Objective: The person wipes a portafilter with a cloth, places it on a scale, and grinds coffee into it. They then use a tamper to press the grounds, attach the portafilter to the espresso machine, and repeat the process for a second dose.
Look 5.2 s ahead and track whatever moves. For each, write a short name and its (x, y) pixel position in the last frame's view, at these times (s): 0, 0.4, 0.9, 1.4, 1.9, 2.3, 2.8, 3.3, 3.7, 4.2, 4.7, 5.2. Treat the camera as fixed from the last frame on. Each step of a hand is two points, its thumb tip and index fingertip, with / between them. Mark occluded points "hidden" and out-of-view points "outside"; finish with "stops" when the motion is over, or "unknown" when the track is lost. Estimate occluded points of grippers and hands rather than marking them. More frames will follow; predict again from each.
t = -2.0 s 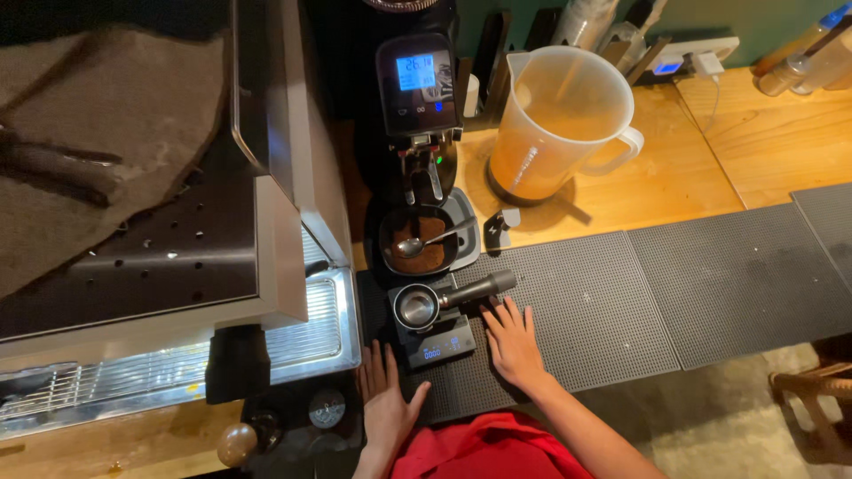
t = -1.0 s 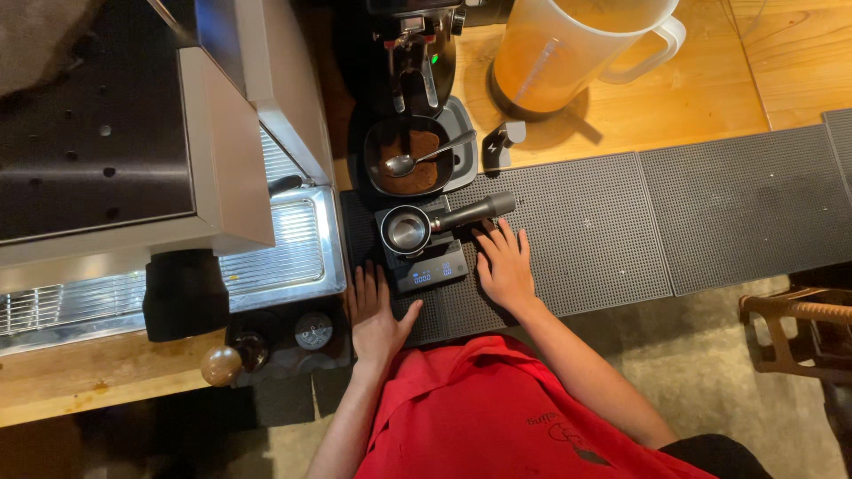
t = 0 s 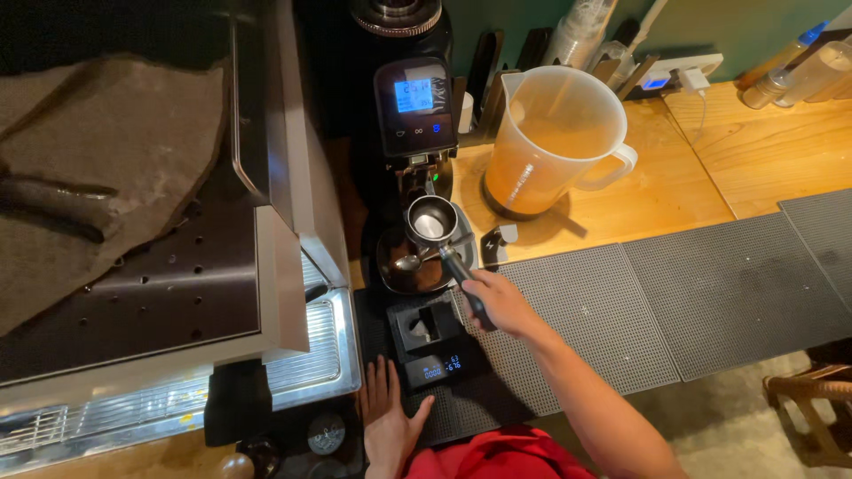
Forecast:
steel portafilter with black handle: (449, 258) (422, 222) (425, 229) stops
left hand: (432, 397)/(390, 361) (432, 397)/(389, 362) (432, 398)/(388, 363) (432, 394)/(390, 362) (433, 393)/(391, 362) (432, 398)/(391, 366) (428, 420)/(396, 379) (428, 420)/(397, 381) (428, 417)/(402, 384) stops
right hand: (466, 283)/(459, 295) (424, 241)/(416, 243) (436, 257)/(439, 237) (482, 360)/(485, 328) (486, 362)/(487, 330) (485, 364)/(491, 329) (478, 383)/(491, 351) stops

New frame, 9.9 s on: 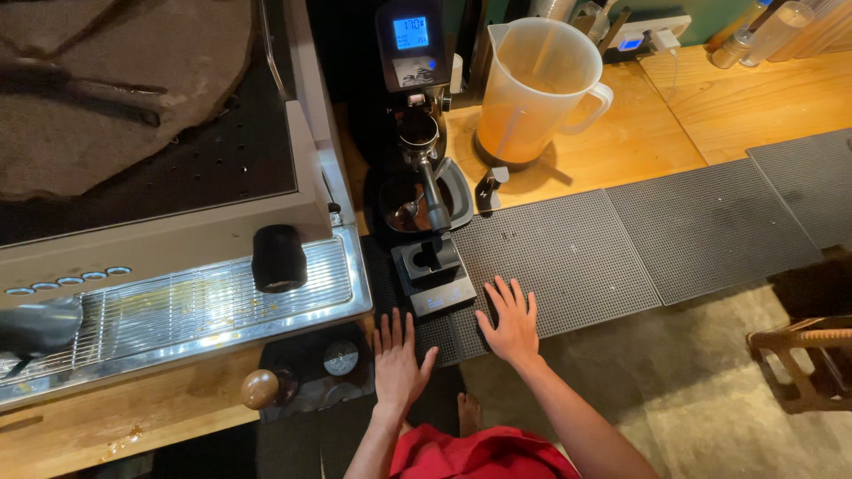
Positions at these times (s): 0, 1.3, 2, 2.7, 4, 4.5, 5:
left hand: (436, 348)/(409, 314) outside outside (79, 447)/(44, 425) (64, 467)/(53, 419) (67, 466)/(59, 416) (8, 423)/outside
right hand: (478, 312)/(487, 285) (353, 442)/(341, 437) outside (104, 443)/(120, 398) (158, 400)/(173, 374) (140, 412)/(156, 378) (50, 389)/(60, 376)

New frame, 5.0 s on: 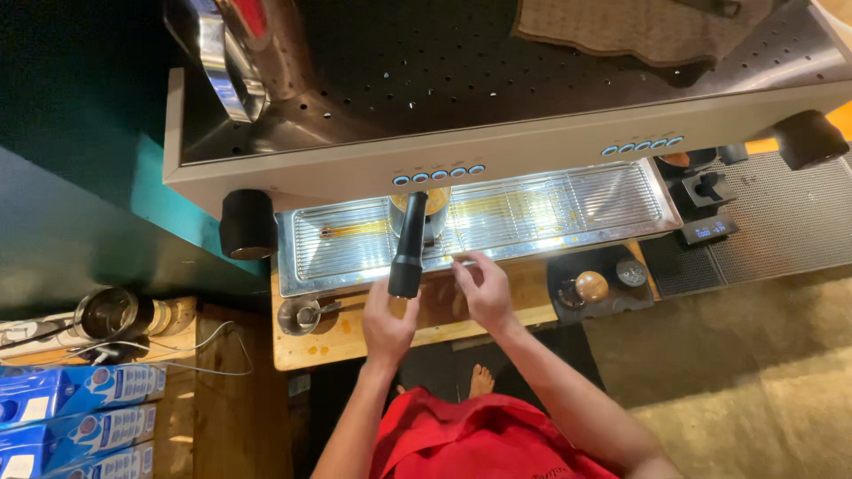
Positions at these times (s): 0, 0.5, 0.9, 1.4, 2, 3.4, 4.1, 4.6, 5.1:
steel portafilter with black handle: (411, 232) (411, 232) (411, 232) (414, 228) (439, 233) outside outside outside outside
small metal pitcher: (421, 216) (440, 212) (494, 206) (495, 203) (495, 203) hidden hidden hidden hidden
left hand: (420, 291)/(410, 284) (442, 247)/(440, 237) (502, 239)/(501, 234) (387, 305)/(392, 302) (364, 336)/(370, 331) outside outside outside outside
right hand: (450, 266)/(450, 258) (445, 236)/(444, 237) (508, 229)/(505, 229) (404, 197)/(406, 220) (426, 234)/(429, 253) outside outside outside outside

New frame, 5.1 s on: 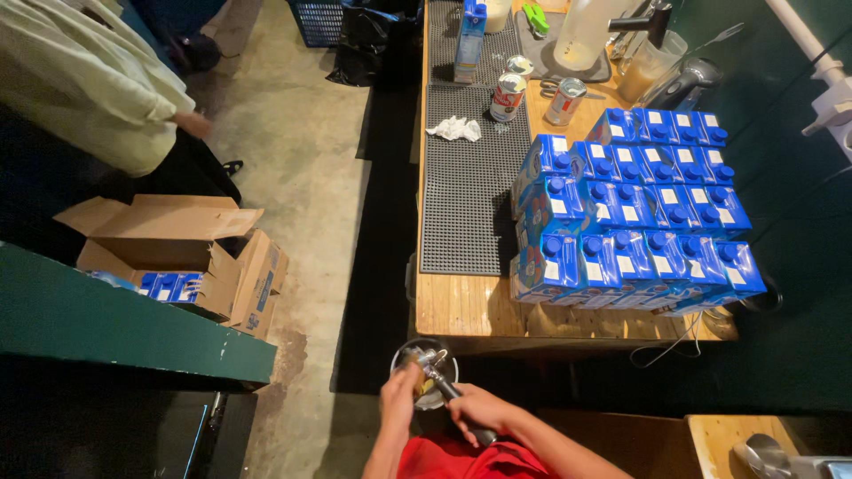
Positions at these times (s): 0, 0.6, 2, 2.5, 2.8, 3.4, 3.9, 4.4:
steel portafilter with black handle: (443, 386) (440, 386) (449, 392) (446, 390) (449, 389) (431, 376) (444, 395) (563, 451)
yellow cloth: (417, 375) (413, 372) (407, 378) (418, 381) (415, 374) (369, 379) (403, 374) (403, 374)
left hand: (414, 366)/(427, 373) (429, 397)/(424, 392) (414, 393)/(417, 398) (441, 400)/(438, 390) (423, 398)/(407, 346) (347, 374)/(340, 374) (350, 386)/(350, 378) (493, 395)/(498, 382)
right hand: (456, 417)/(451, 406) (449, 408)/(448, 410) (464, 404)/(451, 410) (450, 399)/(442, 405) (456, 400)/(447, 406) (446, 410)/(439, 372) (447, 424)/(439, 406) (543, 467)/(544, 472)

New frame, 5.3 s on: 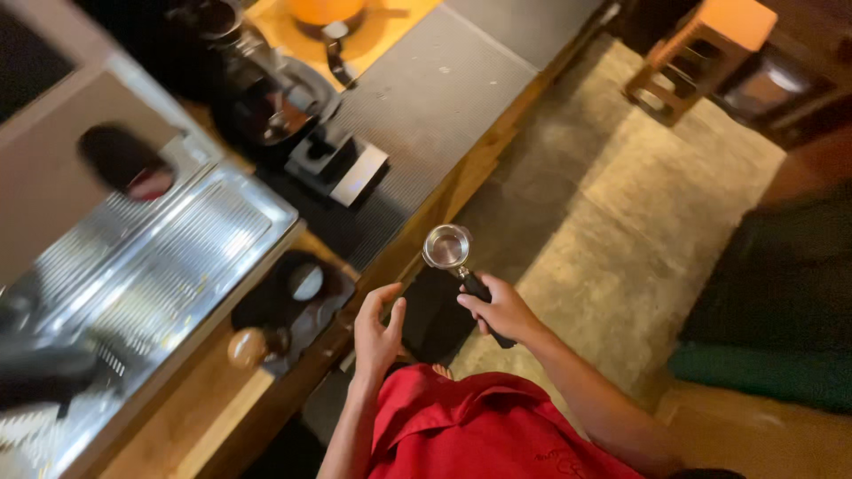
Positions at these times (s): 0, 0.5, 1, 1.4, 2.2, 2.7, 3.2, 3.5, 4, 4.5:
steel portafilter with black handle: (250, 60) (250, 60) (250, 60) (250, 60) (250, 60) (250, 60) (234, 50) (269, 74) (319, 122) (321, 123)
steel portafilter with black handle: (466, 277) (500, 161) (406, 84) (388, 80) (375, 65) stops
left hand: (402, 300)/(399, 284) (434, 196)/(437, 186) (403, 178)/(408, 175) (352, 216)/(352, 211) (358, 222)/(319, 211) (358, 223)/(319, 212) (358, 221)/(319, 210) (359, 224)/(320, 212) (358, 220)/(321, 211) (367, 219)/(323, 211)
right hand: (463, 299)/(464, 293) (486, 192)/(493, 187) (416, 113)/(413, 106) (392, 104)/(395, 95) (383, 153)/(367, 135) (344, 101)/(333, 93) (250, 63)/(254, 85) (287, 86)/(286, 101) (335, 113)/(354, 105) (361, 121)/(350, 109)

